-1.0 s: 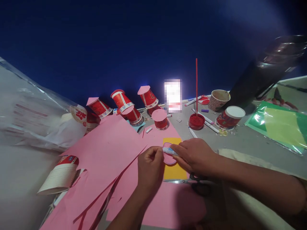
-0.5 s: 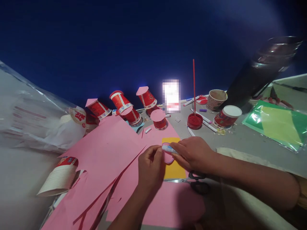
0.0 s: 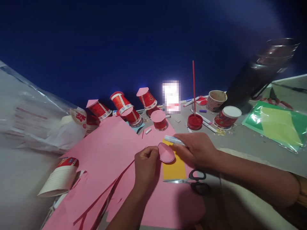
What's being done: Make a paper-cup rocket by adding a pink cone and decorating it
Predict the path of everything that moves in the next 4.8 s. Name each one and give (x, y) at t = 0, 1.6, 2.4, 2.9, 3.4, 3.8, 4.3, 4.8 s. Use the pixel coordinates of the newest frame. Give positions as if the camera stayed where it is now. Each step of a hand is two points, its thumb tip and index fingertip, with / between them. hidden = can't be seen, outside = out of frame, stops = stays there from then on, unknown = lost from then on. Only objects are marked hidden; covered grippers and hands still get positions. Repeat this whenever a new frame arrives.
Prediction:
red printed paper cup: (227, 118) (227, 118) (219, 119) (177, 164) (178, 169) (184, 171) (183, 173) (175, 164)
white and blue glue tube: (175, 141) (185, 119) (247, 105) (187, 147) (192, 149) (202, 152) (204, 147) (204, 153)
left hand: (159, 149)/(160, 155) (163, 147)/(161, 145) (165, 152)/(156, 138) (188, 178)/(181, 156) (188, 186)/(182, 160) (190, 186)/(186, 162) (188, 185)/(185, 162) (184, 171)/(174, 152)
right hand: (172, 144)/(176, 145) (188, 122)/(185, 120) (230, 113)/(227, 111) (186, 150)/(180, 144) (190, 154)/(186, 151) (196, 160)/(193, 154) (200, 154)/(197, 151) (200, 162)/(198, 158)

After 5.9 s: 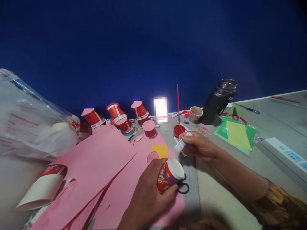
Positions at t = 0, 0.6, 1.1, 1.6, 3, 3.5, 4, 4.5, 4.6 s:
red printed paper cup: (170, 175) (172, 177) (174, 179) (170, 176) (167, 176) (169, 180) (168, 179) (145, 165) (141, 165)
white and blue glue tube: (182, 143) (185, 159) (188, 150) (188, 149) (192, 153) (191, 152) (182, 143) (170, 141) (171, 144)
left hand: (171, 185)/(170, 163) (173, 187)/(173, 168) (170, 188)/(176, 165) (168, 181)/(170, 161) (175, 185)/(173, 169) (178, 190)/(176, 175) (174, 191)/(171, 167) (149, 165)/(142, 159) (148, 166)/(139, 157)
right hand: (180, 138)/(186, 145) (181, 164)/(182, 163) (181, 154)/(185, 154) (183, 154)/(186, 154) (187, 158)/(185, 156) (187, 157)/(183, 155) (180, 148)/(177, 145) (170, 146)/(168, 141) (171, 147)/(168, 144)

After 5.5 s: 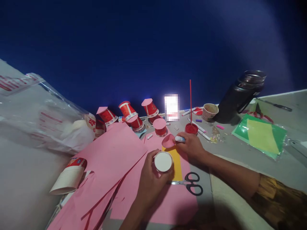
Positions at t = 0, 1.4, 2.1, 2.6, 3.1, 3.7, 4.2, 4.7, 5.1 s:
pink paper cone: (169, 141) (177, 152) (171, 149) (162, 142) (179, 143) (172, 140) (168, 140) (164, 142) (164, 142)
red printed paper cup: (163, 164) hidden (171, 147) (166, 147) (170, 149) (168, 151) (167, 153) stops
left hand: (169, 167)/(161, 153) (170, 174)/(165, 139) (161, 157)/(160, 138) (159, 147)/(157, 125) (165, 148)/(173, 129) (165, 147)/(161, 134) (165, 150)/(161, 137) (161, 146)/(156, 146) (160, 145)/(156, 153)
right hand: (176, 141)/(176, 143) (172, 152)/(178, 154) (176, 147)/(178, 150) (174, 144)/(176, 145) (175, 142)/(177, 143) (173, 143)/(174, 144) (170, 144)/(172, 146) (169, 145)/(174, 146) (168, 145)/(175, 146)

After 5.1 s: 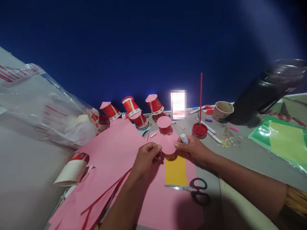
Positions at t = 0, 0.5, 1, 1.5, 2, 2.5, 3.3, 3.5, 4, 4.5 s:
left hand: (164, 145)/(159, 153) (164, 145)/(160, 153) (163, 144)/(159, 153) (164, 145)/(160, 152) (166, 133)/(163, 140) (167, 134)/(162, 142) (167, 135)/(164, 140) (167, 135)/(164, 140) (167, 137)/(163, 138) (166, 136)/(165, 137)
right hand: (173, 146)/(180, 148) (172, 146)/(181, 148) (173, 140)/(180, 145) (173, 140)/(180, 143) (172, 142)/(179, 143) (172, 143)/(179, 143) (172, 144)/(180, 144) (172, 144)/(181, 145) (172, 142)/(172, 138) (173, 142)/(169, 140)

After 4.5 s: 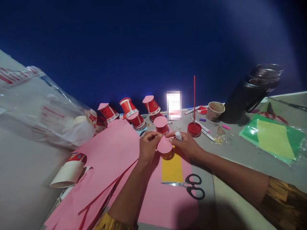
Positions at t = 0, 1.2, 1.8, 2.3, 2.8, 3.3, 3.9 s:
white and blue glue tube: (178, 136) (179, 143) (179, 143) (179, 143) (178, 143) (180, 134) (179, 133)
left hand: (162, 135)/(162, 136) (160, 148)/(161, 141) (159, 143)/(154, 154) (160, 145)/(155, 154) (160, 145)/(155, 154) (162, 146)/(160, 135) (165, 145)/(163, 135)
right hand: (169, 141)/(165, 138) (168, 147)/(163, 139) (167, 147)/(163, 139) (167, 147)/(164, 139) (168, 147)/(164, 139) (169, 138)/(174, 142) (168, 138)/(174, 141)

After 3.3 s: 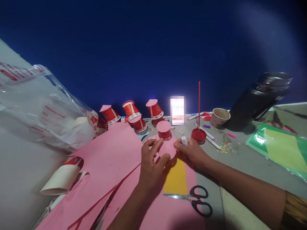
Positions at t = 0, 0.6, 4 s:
white and blue glue tube: (184, 141) (183, 139) (181, 149)
left hand: (166, 153)/(163, 140) (168, 152)/(166, 141) (154, 150)/(154, 139)
right hand: (173, 144)/(177, 149) (172, 144)/(178, 148) (172, 150)/(168, 139)

